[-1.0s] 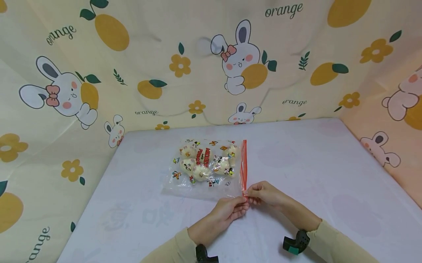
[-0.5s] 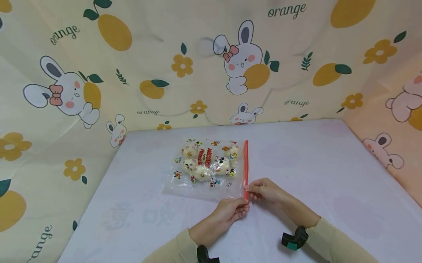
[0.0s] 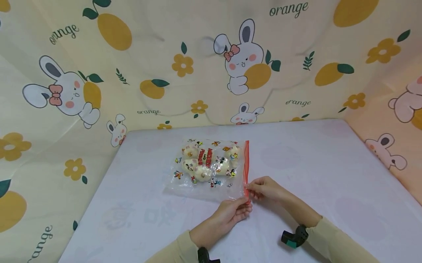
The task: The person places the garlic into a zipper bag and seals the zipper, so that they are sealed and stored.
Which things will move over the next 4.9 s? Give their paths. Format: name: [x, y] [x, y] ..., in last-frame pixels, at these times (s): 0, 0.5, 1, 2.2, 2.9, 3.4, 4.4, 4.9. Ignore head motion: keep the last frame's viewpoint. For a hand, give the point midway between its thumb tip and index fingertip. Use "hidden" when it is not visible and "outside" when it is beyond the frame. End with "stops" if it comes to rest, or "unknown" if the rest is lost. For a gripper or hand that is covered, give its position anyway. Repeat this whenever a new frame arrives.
right hand: [250, 191] [250, 192] [250, 190] [250, 180] [251, 175] [251, 172] [251, 166] [250, 163]

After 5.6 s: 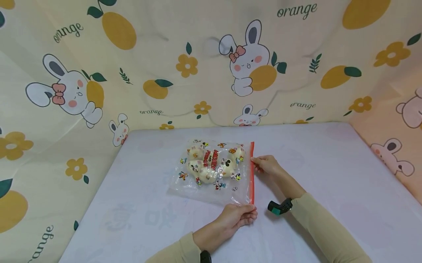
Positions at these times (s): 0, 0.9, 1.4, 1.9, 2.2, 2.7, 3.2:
clear cartoon-print zipper bag of garlic: [214, 171] [214, 172] [215, 172] [215, 172] [215, 171] [216, 173] [225, 174]
left hand: [261, 207] [261, 208] [261, 209] [261, 208] [261, 209] [262, 211] [277, 209]
right hand: [254, 162] [255, 158] [256, 154] [256, 152] [257, 150] [259, 147] [264, 148]

